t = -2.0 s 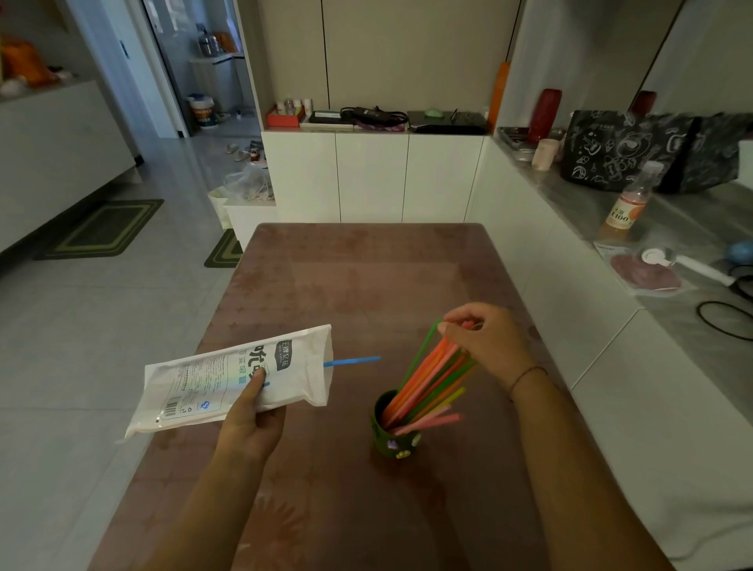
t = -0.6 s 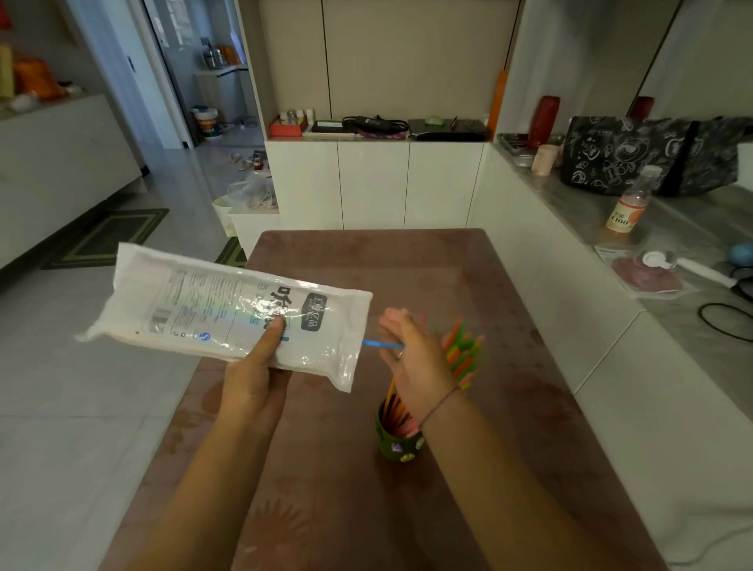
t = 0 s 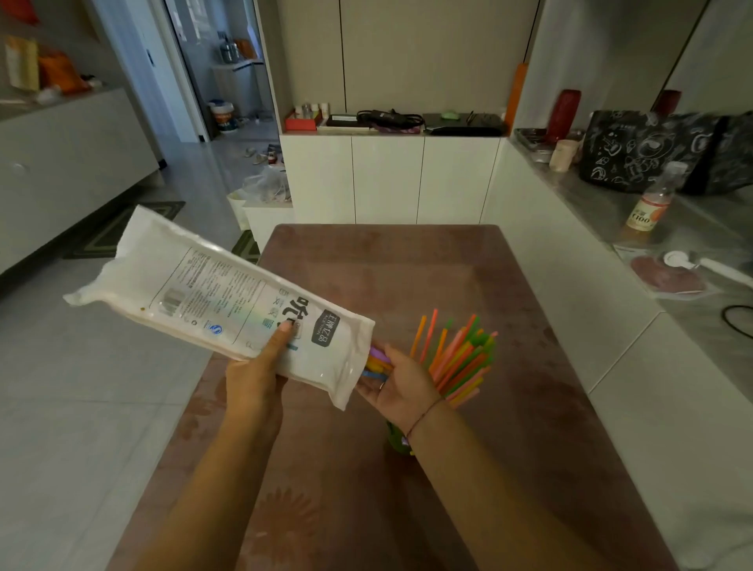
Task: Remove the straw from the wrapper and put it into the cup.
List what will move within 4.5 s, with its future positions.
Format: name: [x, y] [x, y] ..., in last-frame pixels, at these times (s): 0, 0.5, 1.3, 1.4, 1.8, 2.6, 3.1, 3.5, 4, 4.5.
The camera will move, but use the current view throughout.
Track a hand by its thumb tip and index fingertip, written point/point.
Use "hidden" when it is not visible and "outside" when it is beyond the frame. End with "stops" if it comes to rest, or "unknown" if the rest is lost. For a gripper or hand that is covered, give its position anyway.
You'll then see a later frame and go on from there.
white plastic straw wrapper: [232, 304] [240, 356] [265, 354] [251, 359] [242, 368] [252, 370] [257, 370] [270, 355] [229, 283] [214, 284]
bunch of purple and orange straws: [376, 361] [363, 348] [409, 324] [420, 322] [474, 326] [432, 370] [430, 375] [419, 378] stops
bunch of green, blue, pink and yellow straws: [371, 376] [352, 357] [374, 362] [360, 363] [350, 370] [359, 377] [365, 379] [378, 369] [372, 378] [366, 377]
left hand: [292, 327]/[271, 311] [272, 343]/[264, 334] [299, 346]/[289, 339] [285, 348]/[275, 343] [277, 355]/[268, 352] [285, 359]/[275, 354] [293, 360]/[282, 356] [302, 347]/[291, 339] [297, 311]/[274, 293] [281, 310]/[261, 295]
right hand: [377, 342]/[361, 341] [380, 338]/[375, 339] [410, 312]/[404, 310] [431, 306]/[428, 307] [476, 306]/[472, 309] [448, 331]/[448, 327] [452, 338]/[448, 333] [442, 333]/[444, 317] [378, 342]/[354, 342] [360, 348]/[349, 357]

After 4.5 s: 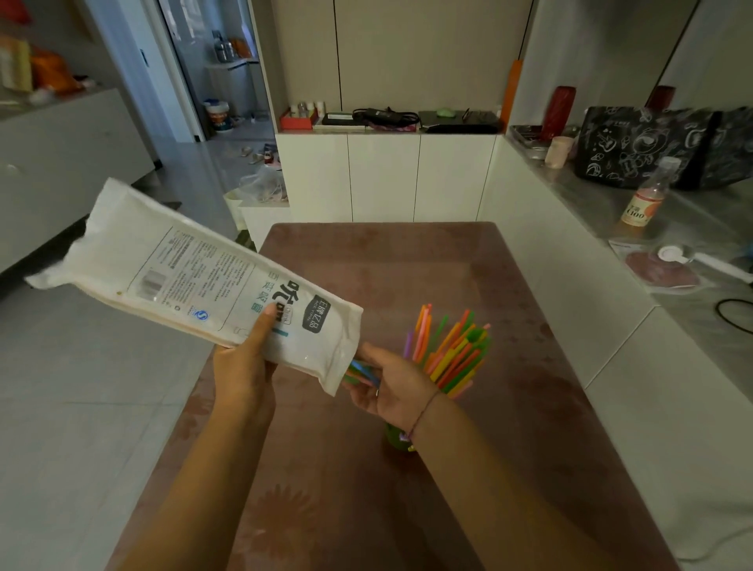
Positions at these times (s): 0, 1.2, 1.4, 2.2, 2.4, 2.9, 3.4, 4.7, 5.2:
white plastic straw wrapper: [209, 283] [273, 339] [281, 337] [264, 348] [250, 359] [239, 370] [243, 372] [262, 366] [269, 356]
bunch of green, blue, pink and yellow straws: [362, 373] [398, 315] [409, 310] [433, 305] [446, 306] [487, 303] [449, 336] [435, 364] [436, 368]
left hand: [277, 308]/[257, 293] [303, 331]/[290, 323] [310, 331]/[299, 323] [295, 337]/[283, 334] [284, 344]/[273, 339] [273, 353]/[263, 349] [277, 356]/[267, 352] [294, 354]/[282, 349] [299, 348]/[285, 341]
right hand: [357, 345]/[346, 354] [414, 303]/[413, 305] [416, 295]/[415, 296] [440, 291]/[441, 304] [467, 288]/[467, 295] [486, 289]/[492, 304] [441, 332]/[452, 337] [446, 323]/[450, 318] [444, 316]/[445, 310]

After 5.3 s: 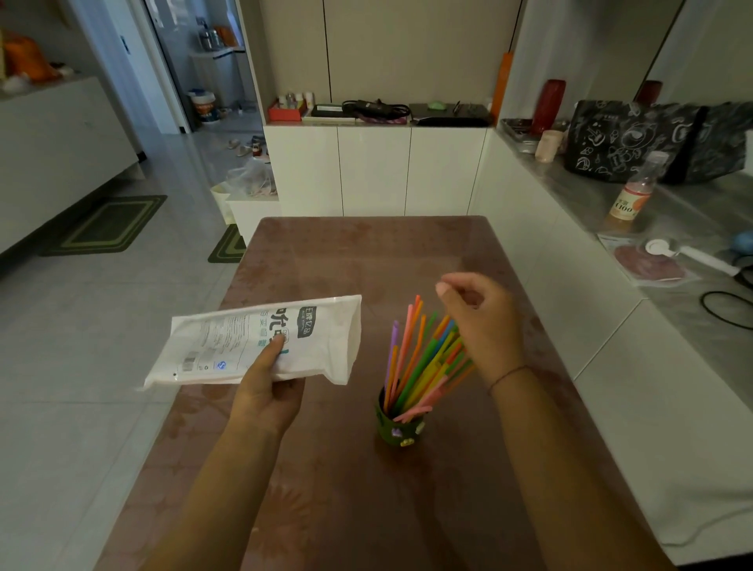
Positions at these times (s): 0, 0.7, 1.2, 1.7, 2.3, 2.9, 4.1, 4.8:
white plastic straw wrapper: [260, 343] [265, 227] [245, 247] [264, 285] [286, 309] [293, 309] [261, 336] [275, 328]
bunch of purple, blue and yellow straws: hidden hidden [410, 320] [408, 319] [416, 321] [432, 299] [420, 346] [418, 347]
left hand: [290, 335]/[276, 322] [331, 273]/[325, 254] [310, 278]/[304, 270] [309, 302]/[303, 297] [291, 319]/[283, 310] [303, 323]/[294, 314] [289, 354]/[280, 340] [305, 354]/[294, 340]
right hand: [438, 284]/[438, 278] [392, 294]/[351, 289] [400, 303]/[382, 305] [394, 301]/[387, 301] [433, 314]/[429, 311] [411, 299]/[406, 293] [436, 316]/[437, 312] [432, 314]/[438, 304]

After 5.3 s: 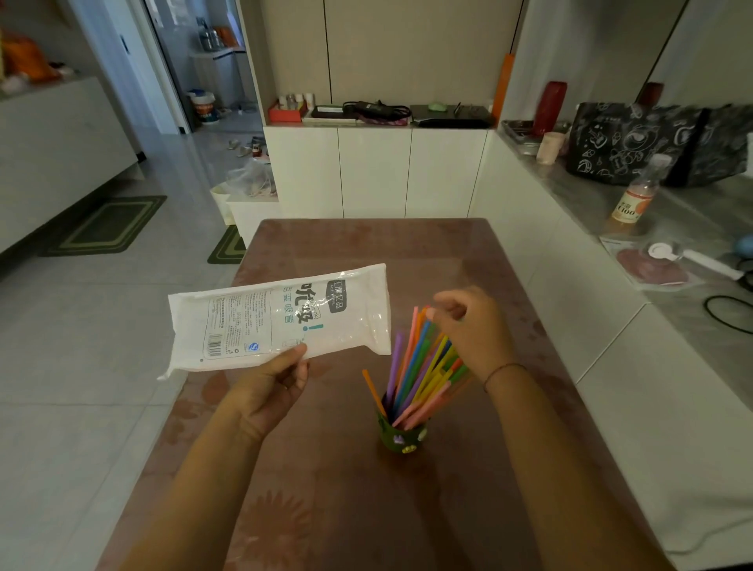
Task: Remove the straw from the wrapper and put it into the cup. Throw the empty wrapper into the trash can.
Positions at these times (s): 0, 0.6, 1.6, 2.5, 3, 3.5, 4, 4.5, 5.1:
white plastic straw wrapper: [280, 319] [288, 228] [249, 244] [266, 325] [265, 346] [275, 346] [286, 335] [339, 320] [341, 419]
single orange straw: hidden hidden [388, 324] [454, 297] [458, 324] [423, 360] [415, 363] [410, 364] hidden
left hand: [305, 349]/[293, 333] [326, 293]/[310, 270] [265, 280]/[270, 283] [279, 345]/[266, 338] [280, 365]/[270, 360] [286, 365]/[274, 358] [294, 358]/[283, 350] [322, 357]/[329, 351] [290, 378]/[290, 371]
right hand: [431, 306]/[432, 297] [415, 293]/[383, 285] [384, 304]/[376, 308] [497, 276]/[483, 282] [463, 300]/[462, 306] [426, 331]/[434, 335] [422, 335]/[427, 334] [400, 329]/[412, 267] [324, 319]/[306, 315]

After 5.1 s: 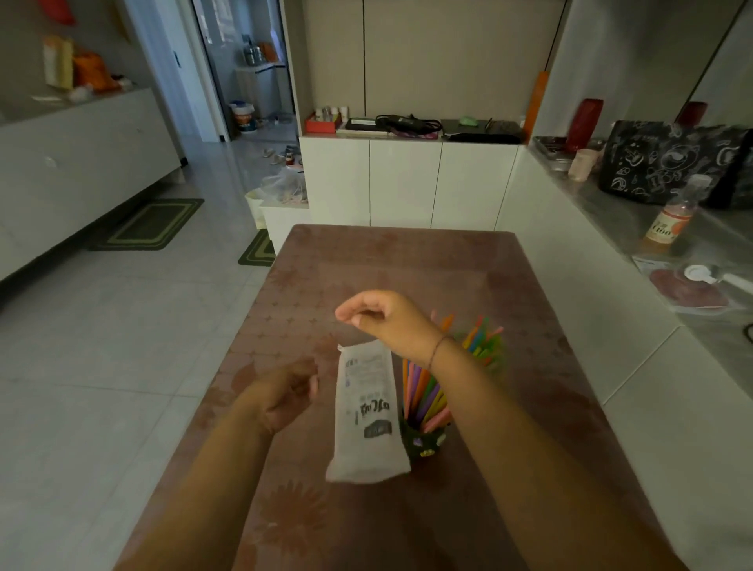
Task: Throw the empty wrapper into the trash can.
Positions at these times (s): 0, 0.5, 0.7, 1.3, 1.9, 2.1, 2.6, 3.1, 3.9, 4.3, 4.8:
white plastic straw wrapper: [366, 412] [363, 418] [365, 419] [333, 320] [358, 302] [344, 304] [365, 332] [351, 356] [249, 357] [165, 482] outside
left hand: [318, 372]/[319, 365] [336, 453]/[337, 460] [348, 458]/[345, 459] [301, 337]/[313, 334] [332, 311]/[338, 311] [322, 308]/[327, 314] [329, 326]/[332, 327] [333, 347]/[343, 341] [224, 381]/[235, 370] [135, 516]/[149, 515] outside
right hand: [355, 316]/[338, 312] [374, 335]/[358, 331] [384, 338]/[369, 332] [400, 339]/[367, 293] [383, 272]/[377, 264] [370, 302]/[362, 294] [399, 317]/[381, 309] [402, 293]/[385, 287] [276, 356]/[272, 355] [205, 479]/[201, 482] outside

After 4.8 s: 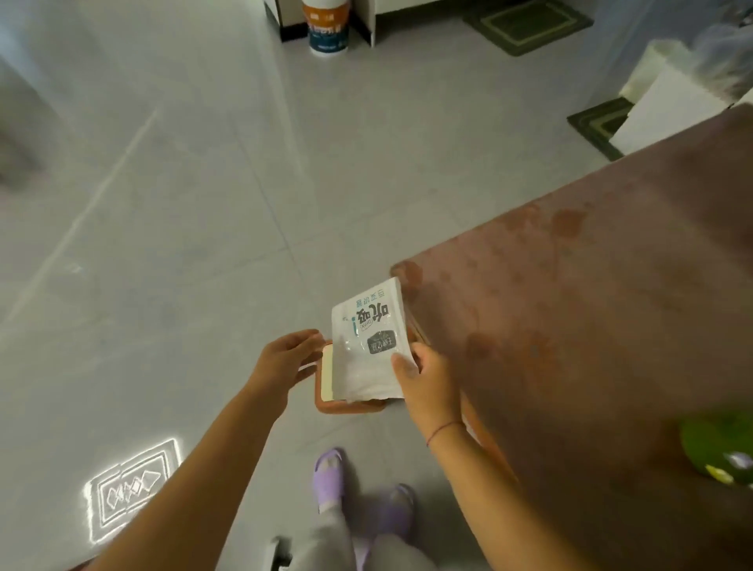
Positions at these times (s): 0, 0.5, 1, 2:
white plastic straw wrapper: [371, 341] [383, 372] [369, 366] hidden
cream trash can swing lid: [329, 374] [329, 374] [335, 366] [348, 367]
left hand: [319, 337]/[322, 334] [309, 375]/[309, 374] [325, 379]/[316, 373] [315, 374]/[305, 366]
right hand: [398, 356]/[394, 366] [395, 377]/[398, 380] [379, 363]/[379, 369] [368, 364]/[376, 366]

